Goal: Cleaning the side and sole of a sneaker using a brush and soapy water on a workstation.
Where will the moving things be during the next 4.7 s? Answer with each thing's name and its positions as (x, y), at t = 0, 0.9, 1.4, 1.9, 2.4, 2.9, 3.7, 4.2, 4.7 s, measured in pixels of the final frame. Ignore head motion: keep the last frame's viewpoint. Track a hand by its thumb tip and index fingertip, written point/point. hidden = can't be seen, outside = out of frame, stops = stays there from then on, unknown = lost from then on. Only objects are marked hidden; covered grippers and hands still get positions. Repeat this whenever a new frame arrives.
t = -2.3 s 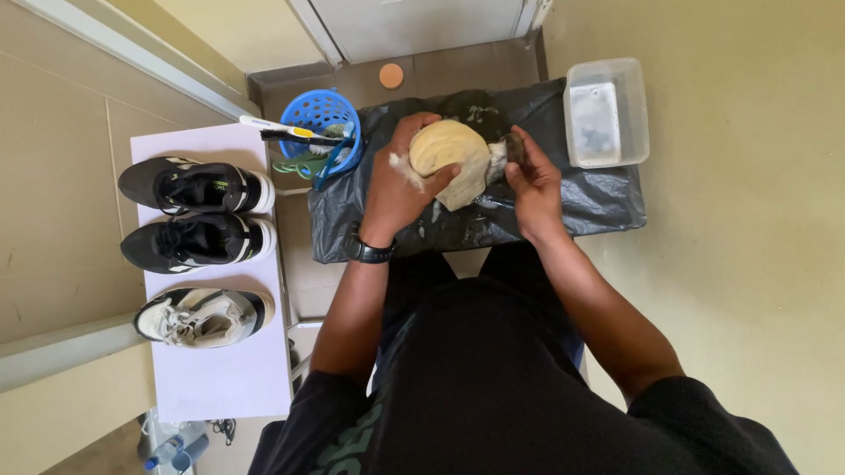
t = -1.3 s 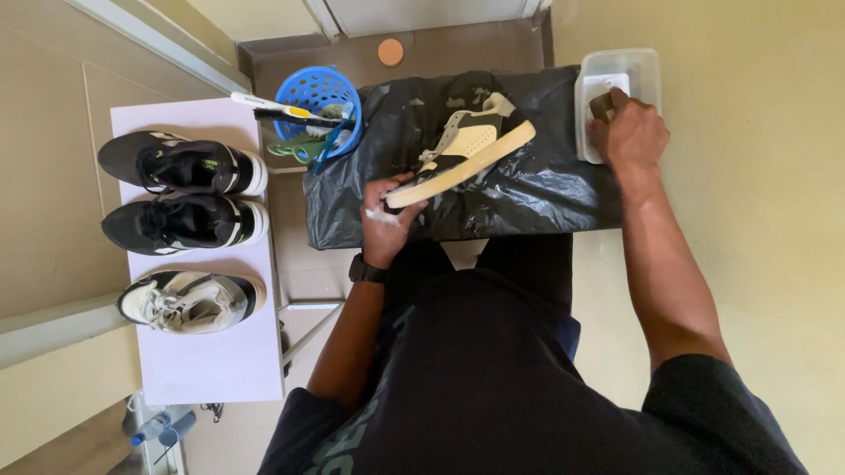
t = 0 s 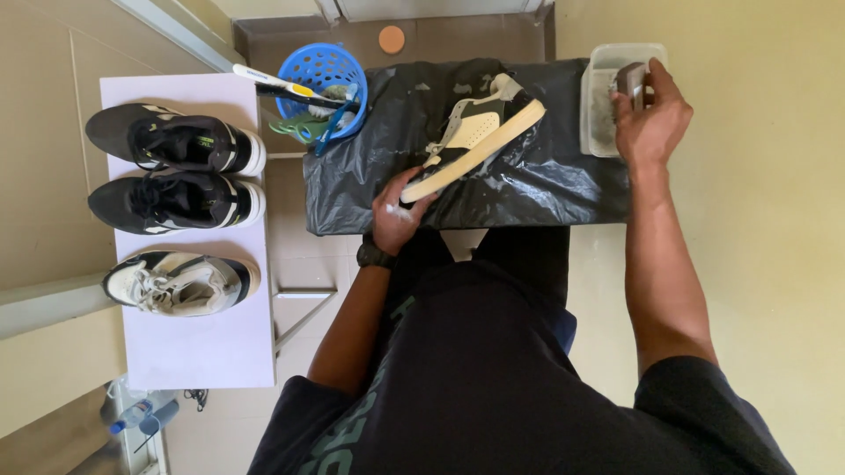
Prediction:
small wooden scrub brush: (630, 87) (525, 105) (450, 168) (516, 122) (532, 106) (436, 179) (518, 109) (464, 167) (464, 158)
right hand: (618, 94)/(651, 60) (543, 107)/(529, 86) (458, 173)/(443, 158) (520, 135)/(513, 114) (529, 125)/(537, 102) (445, 192)/(425, 178) (515, 128)/(518, 109) (467, 180)/(456, 165) (468, 175)/(461, 158)

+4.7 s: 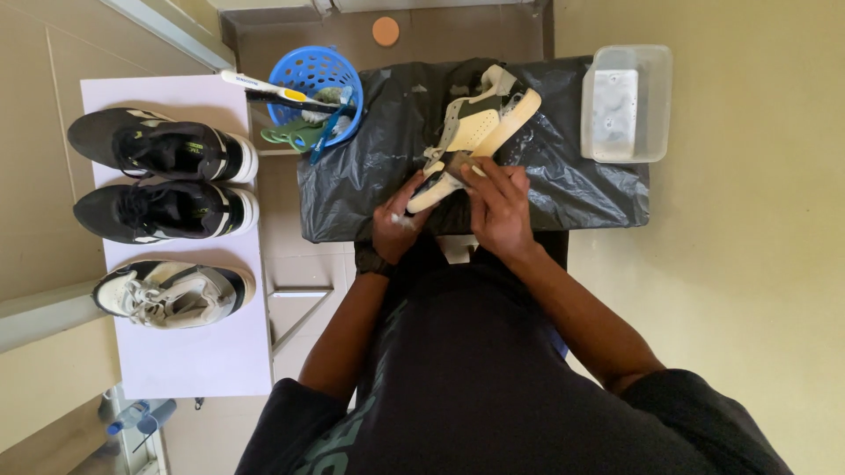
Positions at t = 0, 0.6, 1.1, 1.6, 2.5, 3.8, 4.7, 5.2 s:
small wooden scrub brush: (465, 168) (502, 127) (430, 201) (502, 130) (451, 187) (427, 206) (491, 150) (417, 221)
right hand: (468, 185)/(461, 168) (501, 145)/(496, 132) (442, 213)/(420, 201) (504, 149)/(499, 134) (460, 201)/(447, 188) (436, 218)/(419, 208) (496, 168)/(487, 154) (430, 233)/(410, 226)

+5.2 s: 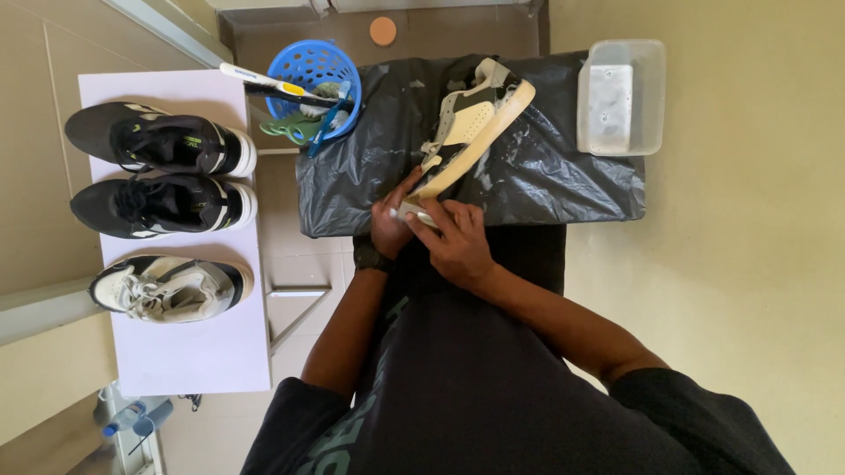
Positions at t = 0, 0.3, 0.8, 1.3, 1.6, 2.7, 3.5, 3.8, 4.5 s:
cream and black sneaker: (473, 125) (473, 128) (472, 127) (472, 129) (478, 132) (477, 132) (465, 144) (465, 147) (450, 151)
small wooden scrub brush: (415, 212) (473, 166) (450, 188) (459, 191) (518, 154) (477, 176) (510, 117) (510, 118) (478, 162)
left hand: (433, 196)/(421, 172) (437, 194)/(423, 171) (439, 196)/(422, 171) (440, 196)/(425, 174) (459, 184)/(437, 156) (473, 188)/(461, 143) (480, 175)/(448, 138) (481, 171)/(453, 138) (464, 182)/(446, 147)
right hand: (427, 224)/(407, 218) (479, 181)/(468, 169) (458, 201)/(442, 192) (468, 203)/(458, 191) (521, 167)/(527, 137) (450, 213)/(451, 166) (520, 118)/(517, 97) (520, 116)/(516, 94) (466, 167)/(458, 128)

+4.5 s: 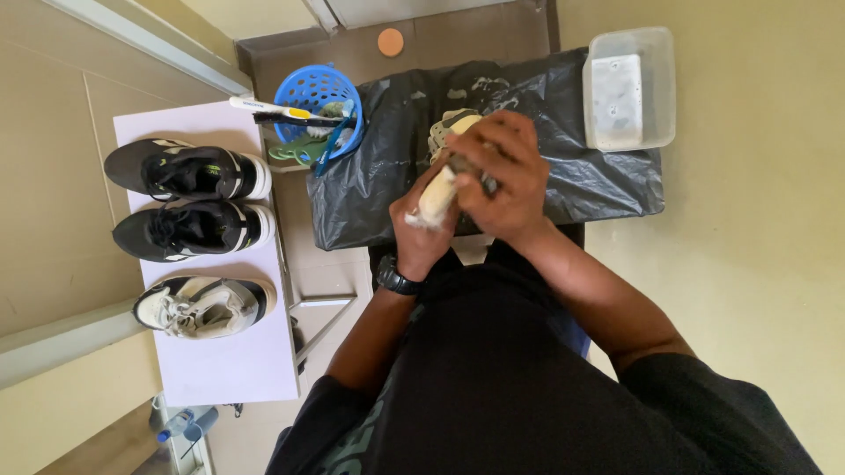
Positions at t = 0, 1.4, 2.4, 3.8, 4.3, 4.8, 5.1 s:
small wooden scrub brush: (471, 172) (486, 130) (457, 198) (464, 184) (502, 122) (491, 138) (451, 202)
left hand: (464, 191)/(443, 158) (460, 191)/(430, 162) (448, 215)/(426, 165) (433, 184)/(457, 170) (464, 193)/(436, 161) (463, 190)/(440, 157) (459, 202)/(440, 157)
right hand: (459, 178)/(450, 140) (488, 136)/(483, 107) (423, 244)/(415, 210) (420, 245)/(410, 213) (503, 121)/(503, 100) (489, 145)/(492, 115) (416, 236)/(411, 206)

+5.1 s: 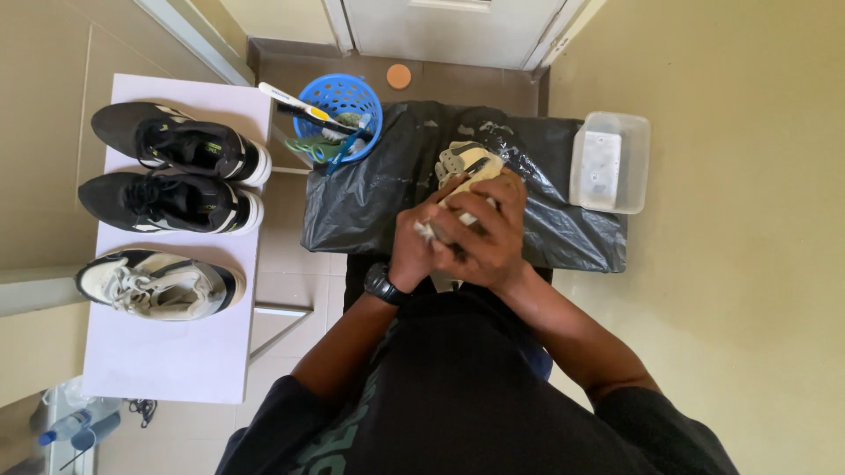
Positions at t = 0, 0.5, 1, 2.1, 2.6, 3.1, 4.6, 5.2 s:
small wooden scrub brush: (469, 215) (495, 170) (509, 160) (505, 159) (492, 177) (471, 208) (462, 212) (502, 155)
right hand: (430, 240)/(430, 213) (501, 177)/(501, 148) (516, 161)/(516, 142) (512, 159)/(515, 141) (489, 186)/(495, 154) (448, 231)/(448, 200) (441, 232)/(438, 201) (508, 156)/(510, 140)

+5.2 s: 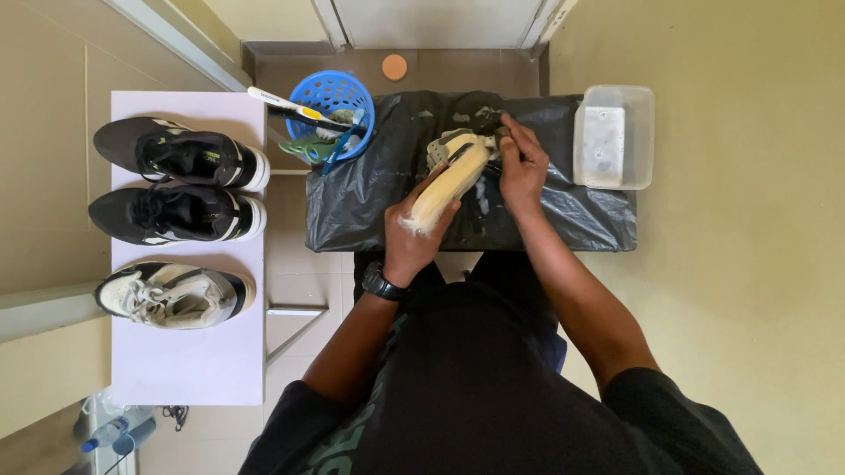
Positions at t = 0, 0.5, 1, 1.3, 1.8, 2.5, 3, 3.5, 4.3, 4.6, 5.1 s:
cream and black sneaker: (450, 174) (462, 157) (445, 178) (445, 177) (443, 176) (448, 177) (458, 173) (468, 150) (466, 167) (460, 168) (458, 159)
small wooden scrub brush: (500, 139) (457, 198) (479, 160) (494, 136) (467, 177) (490, 150) (505, 135) (474, 172) (511, 134) (489, 169) (475, 190)
left hand: (464, 201)/(444, 169) (451, 217)/(440, 185) (457, 205)/(436, 173) (459, 202)/(436, 171) (459, 205)/(438, 174) (461, 207)/(443, 173) (475, 197)/(444, 163) (460, 196)/(451, 165) (482, 182)/(463, 148) (479, 191)/(464, 160) (469, 203)/(460, 181)
right hand: (506, 139)/(507, 121) (435, 203)/(440, 173) (480, 168)/(481, 136) (498, 139)/(502, 120) (454, 187)/(458, 153) (493, 156)/(492, 128) (514, 138)/(512, 115) (427, 222)/(413, 209) (521, 136)/(516, 115) (475, 177)/(478, 142) (458, 201)/(450, 167)

